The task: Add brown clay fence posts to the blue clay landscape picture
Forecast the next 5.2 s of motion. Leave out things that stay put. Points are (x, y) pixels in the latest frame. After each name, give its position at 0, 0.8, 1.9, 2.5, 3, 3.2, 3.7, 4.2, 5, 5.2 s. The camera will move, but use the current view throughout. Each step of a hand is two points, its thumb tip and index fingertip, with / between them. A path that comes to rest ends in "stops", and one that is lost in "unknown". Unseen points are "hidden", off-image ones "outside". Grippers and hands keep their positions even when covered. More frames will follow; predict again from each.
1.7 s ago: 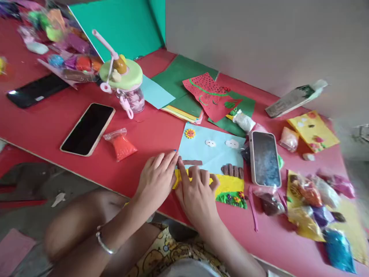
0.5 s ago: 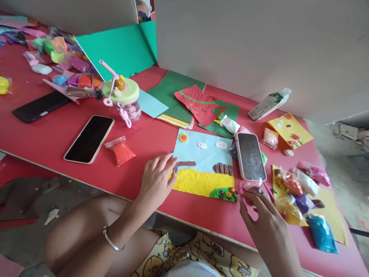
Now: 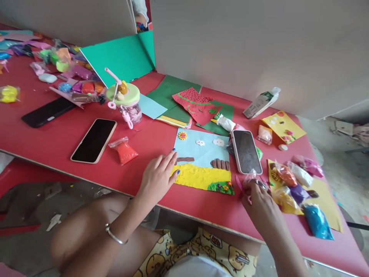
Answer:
pink clay sculpting tool: (240, 187) (239, 187) (180, 156) (176, 155) (176, 156) (177, 157) (178, 158) (180, 159) (182, 162) (182, 162)
left hand: (175, 170)/(179, 156) (172, 161)/(174, 161) (166, 159)/(171, 155) (168, 162)/(173, 157) (168, 161)/(173, 157) (168, 161)/(174, 155) stops
right hand: (246, 194)/(243, 190) (241, 191)/(243, 192) (182, 159)/(177, 162) (180, 160)/(175, 161) (179, 160)/(175, 164) (179, 160)/(176, 163) (180, 161)/(176, 165) (179, 162)/(175, 165) stops

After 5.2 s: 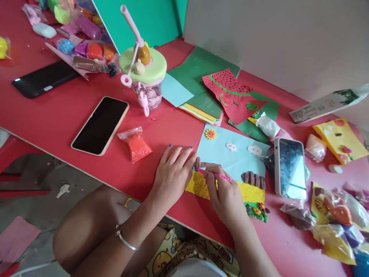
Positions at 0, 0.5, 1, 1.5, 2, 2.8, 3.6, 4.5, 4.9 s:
pink clay sculpting tool: (216, 175) (214, 175) (289, 211) (277, 219) stops
bag of brown clay: (300, 218) (300, 218) (300, 218) (306, 215) (322, 221) (295, 227) (323, 226) (348, 243) (348, 243)
small piece of brown clay: hidden hidden hidden hidden hidden hidden (273, 170) (269, 184) (274, 189)
left hand: (191, 165)/(199, 155) (191, 165)/(199, 155) (189, 163)/(200, 154) (199, 163)/(208, 151) (288, 214)/(293, 217) (282, 219)/(277, 211) (288, 180)/(267, 178) (263, 186)/(257, 186) (273, 189)/(279, 191)
right hand: (208, 174)/(201, 176) (208, 174)/(202, 178) (282, 205)/(261, 195) (302, 230)/(298, 210) (326, 228)/(319, 216) (306, 239)/(309, 237) (322, 230)/(323, 222) (288, 195)/(271, 188) (279, 195)/(266, 188)

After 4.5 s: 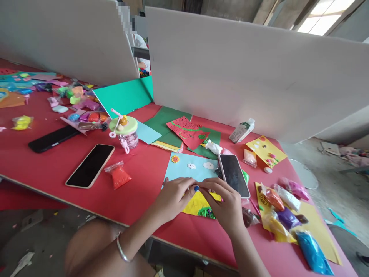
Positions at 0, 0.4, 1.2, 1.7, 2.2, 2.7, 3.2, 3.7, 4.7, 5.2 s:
small piece of brown clay: (197, 184) (200, 186) (191, 182) (190, 180) (189, 179) (188, 177) (186, 182) (187, 179) (185, 179) (180, 180)
left hand: (196, 186)/(198, 189) (196, 185)/(200, 186) (198, 183)/(195, 184) (224, 228)/(221, 192) (206, 198)/(216, 185) (189, 176)/(192, 174) (186, 180)/(193, 180) (186, 179)/(193, 177) (184, 177)/(184, 175) (181, 175)/(181, 176)
right hand: (202, 186)/(195, 185) (202, 189)/(200, 188) (241, 206)/(234, 196) (238, 168)/(216, 151) (226, 167)/(206, 154) (188, 177)/(183, 180) (185, 183)/(181, 182) (187, 181)/(181, 179) (186, 181)/(185, 183) (182, 181)/(182, 185)

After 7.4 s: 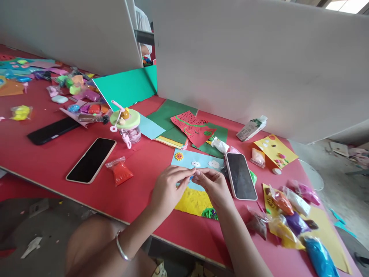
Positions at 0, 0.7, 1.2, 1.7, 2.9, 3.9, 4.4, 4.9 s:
left hand: (189, 175)/(197, 171) (191, 175)/(197, 175) (192, 175)/(202, 171) (222, 213)/(221, 187) (193, 176)/(201, 168) (195, 174)/(192, 177) (194, 176)/(191, 178) (192, 173)/(192, 162)
right hand: (196, 172)/(194, 172) (195, 176)/(195, 177) (198, 175)/(191, 181) (226, 163)/(199, 155) (200, 170)/(191, 175) (188, 179)/(186, 181) stops

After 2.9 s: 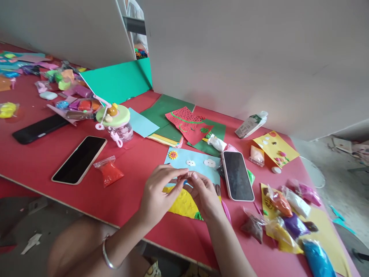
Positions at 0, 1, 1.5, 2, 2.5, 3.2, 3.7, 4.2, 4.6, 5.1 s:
small piece of brown clay: (188, 176) (181, 180) (181, 178) (182, 179) (178, 177) (177, 178) (175, 181) (173, 181) (169, 182) (170, 182)
left hand: (183, 179)/(191, 171) (186, 176)/(183, 179) (184, 178)/(182, 180) (182, 175)/(184, 163) (177, 173)/(181, 169) (179, 174)/(181, 176) (178, 174)/(177, 179) (178, 176)/(176, 180) (172, 173)/(173, 174) (171, 178)/(170, 182)
right hand: (192, 172)/(182, 177) (178, 182)/(177, 183) (178, 184)/(175, 186) (180, 182)/(176, 183) (180, 181)/(176, 183) (178, 180)/(176, 181) (173, 183)/(174, 183) (172, 184)/(170, 185) (173, 184)/(171, 182) (179, 183)/(174, 184)

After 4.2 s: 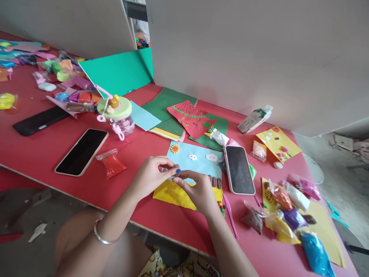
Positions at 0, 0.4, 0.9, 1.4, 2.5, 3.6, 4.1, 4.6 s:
small piece of brown clay: (175, 174) (170, 175) (172, 175) (171, 176) (170, 175) (168, 179) (169, 178) hidden
left hand: (180, 168)/(178, 172) (174, 166)/(174, 167) (173, 171)/(172, 175) (172, 173)/(171, 175) (165, 178)/(169, 171) (163, 176)/(171, 173) (162, 179)/(171, 173) (168, 178)/(175, 173)
right hand: (174, 176)/(172, 177) (175, 176)/(172, 175) (181, 176)/(175, 177) (180, 177)/(175, 178) (178, 188)/(173, 171) (178, 194)/(171, 176) (204, 195)/(198, 187) (240, 221)/(243, 218)

